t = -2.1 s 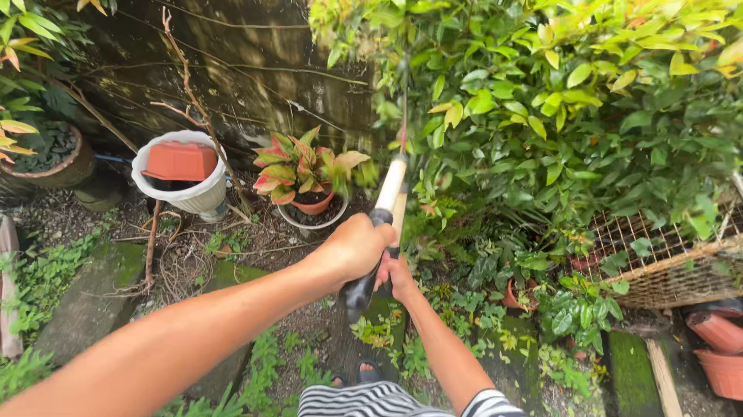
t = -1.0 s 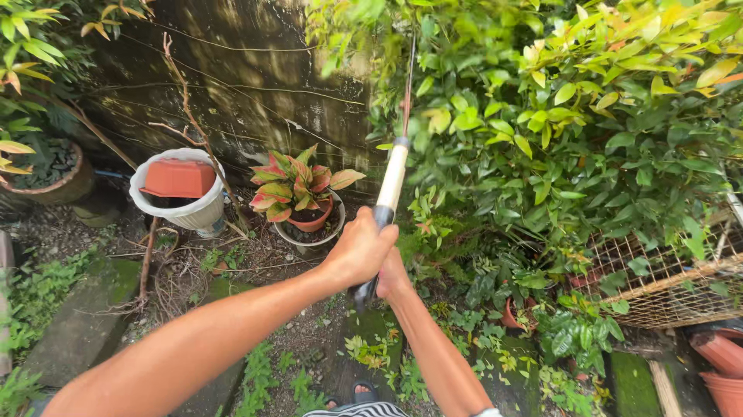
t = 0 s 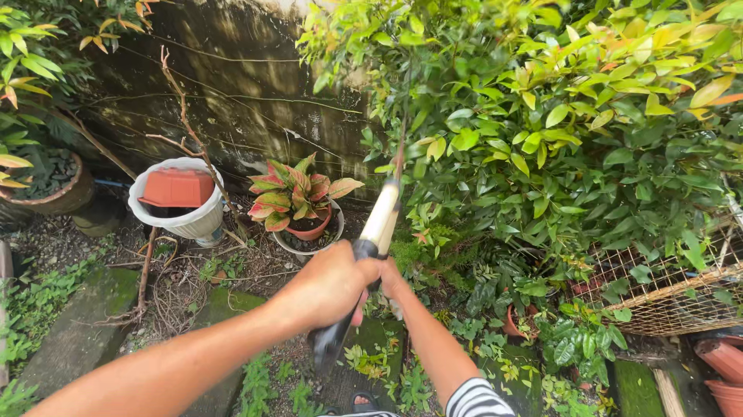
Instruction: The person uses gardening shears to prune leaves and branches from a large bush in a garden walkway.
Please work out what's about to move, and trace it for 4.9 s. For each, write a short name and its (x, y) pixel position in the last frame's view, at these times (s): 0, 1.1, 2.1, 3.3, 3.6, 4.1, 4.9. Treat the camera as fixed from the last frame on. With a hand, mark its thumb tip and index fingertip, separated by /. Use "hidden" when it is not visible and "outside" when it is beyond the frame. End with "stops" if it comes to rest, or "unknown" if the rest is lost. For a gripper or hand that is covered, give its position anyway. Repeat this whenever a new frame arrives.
hedge shears with wooden handles: (398, 164) (376, 161) (392, 117) (397, 98) (377, 148) (377, 224) (388, 179)
left hand: (380, 268)/(363, 292) (347, 242)/(341, 264) (379, 187)/(364, 192) (386, 160)/(368, 162) (359, 196)/(350, 211) (355, 267)/(351, 282) (366, 221)/(362, 237)
right hand: (369, 265)/(362, 262) (358, 264)/(361, 264) (368, 214)/(361, 222) (373, 183)/(364, 186) (352, 238)/(352, 249) (349, 310)/(350, 313) (372, 263)/(374, 263)

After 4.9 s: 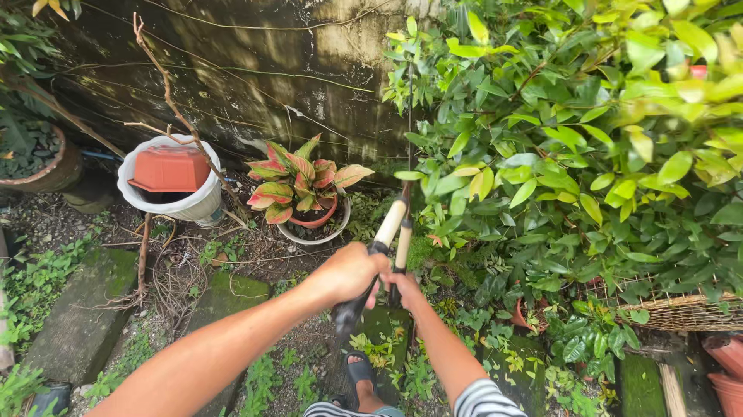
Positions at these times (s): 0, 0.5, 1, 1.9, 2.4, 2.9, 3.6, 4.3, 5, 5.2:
hedge shears with wooden handles: (406, 192) (406, 126) (401, 189) (396, 142) (415, 128) (392, 157) (378, 282) (382, 262) (337, 309) (289, 309)
left hand: (386, 266)/(380, 282) (404, 195)/(390, 204) (383, 228)/(380, 241) (388, 201)/(377, 211) (407, 172)/(401, 187) (387, 217)/(374, 225) outside (380, 411)/(362, 400) outside outside
right hand: (383, 277)/(385, 276) (381, 225)/(374, 233) (370, 263)/(373, 262) (377, 223)/(375, 231) (386, 213)/(389, 215) (364, 227)/(355, 230) (351, 338)/(356, 330) (349, 382)/(350, 392) (368, 380)/(379, 375) (352, 387)/(364, 382)

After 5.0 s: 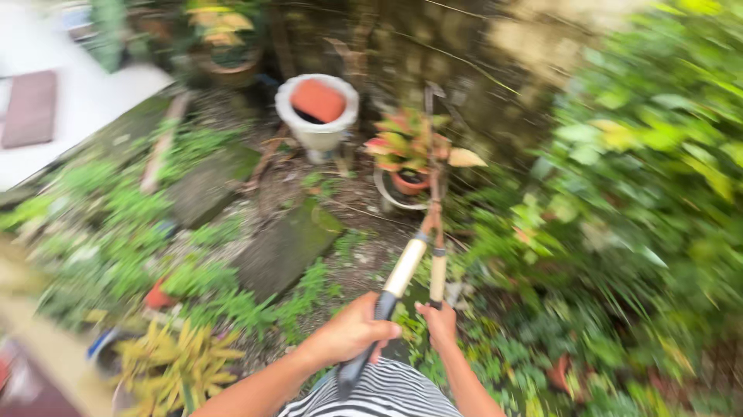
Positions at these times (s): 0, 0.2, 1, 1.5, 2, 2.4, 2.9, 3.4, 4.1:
hedge shears with wooden handles: (433, 214) (403, 190) (498, 192) (662, 173) (700, 130) (678, 134) (710, 122) (522, 172) (357, 232)
left hand: (396, 327)/(386, 318) (382, 313)/(370, 304) (310, 330)/(339, 313) (436, 256)/(457, 261) (484, 239)/(496, 239) (518, 278)/(520, 271) (525, 230)/(532, 229) (387, 275)/(383, 266) (317, 329)/(310, 334)
right hand: (416, 302)/(426, 305) (405, 295)/(415, 297) outside/(539, 382) outside/(661, 411) (696, 379)/(679, 351) (635, 354)/(632, 331) (695, 352)/(677, 324) (559, 379)/(565, 341) (398, 324)/(395, 318)

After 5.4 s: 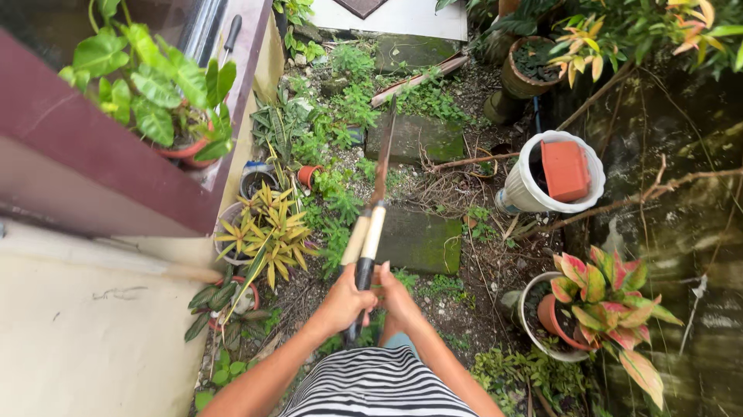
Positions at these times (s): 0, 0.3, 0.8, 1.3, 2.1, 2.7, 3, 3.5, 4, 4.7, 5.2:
hedge shears with wooden handles: (378, 192) (380, 148) (381, 50) outside outside outside outside outside outside outside outside
left hand: (376, 298)/(373, 271) (389, 235)/(370, 215) (401, 132)/(383, 126) (382, 72)/(373, 61) outside outside outside outside outside outside outside
right hand: (381, 265)/(365, 277) (363, 208)/(367, 211) (379, 118)/(382, 114) (372, 61)/(375, 58) outside outside outside outside outside outside outside

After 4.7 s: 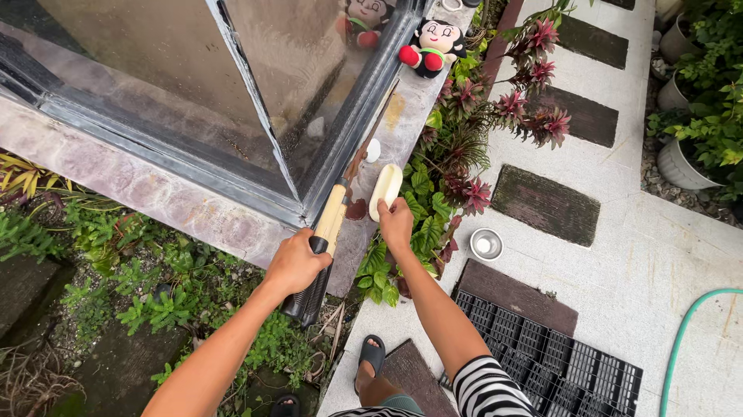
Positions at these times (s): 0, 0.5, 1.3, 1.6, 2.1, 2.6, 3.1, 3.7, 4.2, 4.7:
hedge shears with wooden handles: (354, 164) (329, 173) (339, 235) (390, 245) (276, 210) outside outside outside outside (258, 328)
cream oval scrub brush: (385, 190) (347, 199) (346, 205) stops
left hand: (326, 257)/(313, 247) (301, 302)/(288, 285) (275, 383)/(275, 349) (272, 398)/(273, 361) outside/(158, 382) outside outside outside outside outside
right hand: (381, 200)/(390, 212) (347, 206)/(354, 215) (364, 270)/(360, 263) (314, 349)/(312, 326) (245, 355)/(252, 359) outside outside outside (15, 389)/(28, 387) outside

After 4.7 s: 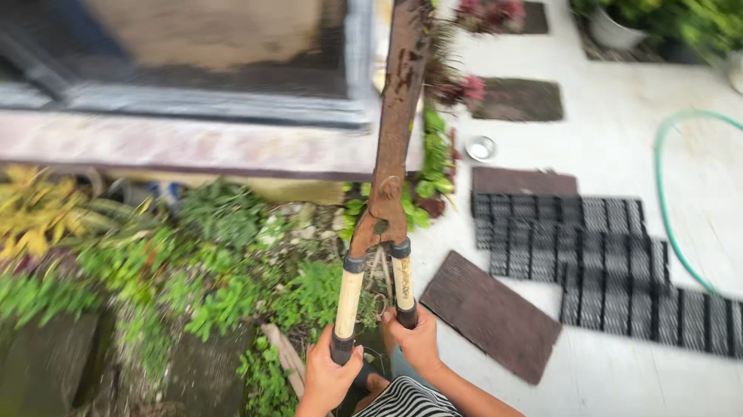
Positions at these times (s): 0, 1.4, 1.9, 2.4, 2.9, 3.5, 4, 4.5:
hedge shears with wooden handles: (387, 197) (627, 81) (617, 39) outside outside outside outside outside
left hand: (360, 349)/(348, 340) (603, 174)/(597, 172) (606, 110)/(600, 109) outside/(649, 1) outside outside outside outside
right hand: (388, 316)/(392, 317) (615, 186)/(620, 195) (617, 124)/(619, 133) (662, 10)/(662, 18) outside outside outside outside

